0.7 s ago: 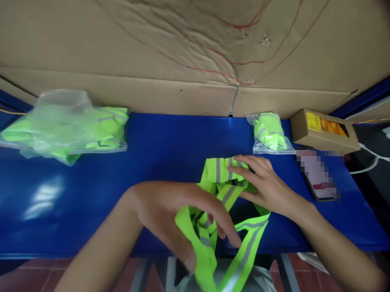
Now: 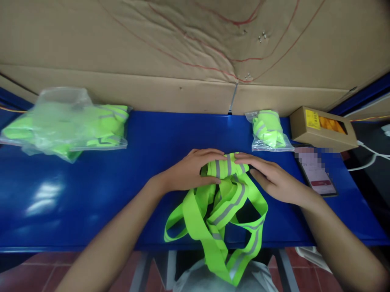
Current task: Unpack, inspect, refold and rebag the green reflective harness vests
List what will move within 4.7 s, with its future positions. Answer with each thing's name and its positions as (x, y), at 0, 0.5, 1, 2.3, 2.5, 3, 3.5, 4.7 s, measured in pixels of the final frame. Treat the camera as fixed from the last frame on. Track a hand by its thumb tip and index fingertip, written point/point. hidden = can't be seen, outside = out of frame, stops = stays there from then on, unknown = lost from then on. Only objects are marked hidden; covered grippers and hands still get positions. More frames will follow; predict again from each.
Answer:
green reflective harness vest: (221, 213) (220, 212) (214, 217) (208, 212) (205, 202) (185, 139) (230, 172) (219, 169)
left hand: (223, 183)/(230, 161) (225, 160)/(227, 153) (226, 168)/(220, 156) (216, 154)/(219, 139) (212, 129)/(212, 111) unknown
right hand: (249, 175)/(232, 162) (233, 166)/(229, 158) (227, 164)/(224, 149) (224, 144)/(210, 136) (213, 174)/(199, 158) (154, 191)/(155, 166) (225, 99)/(214, 88) (193, 128)/(193, 117)

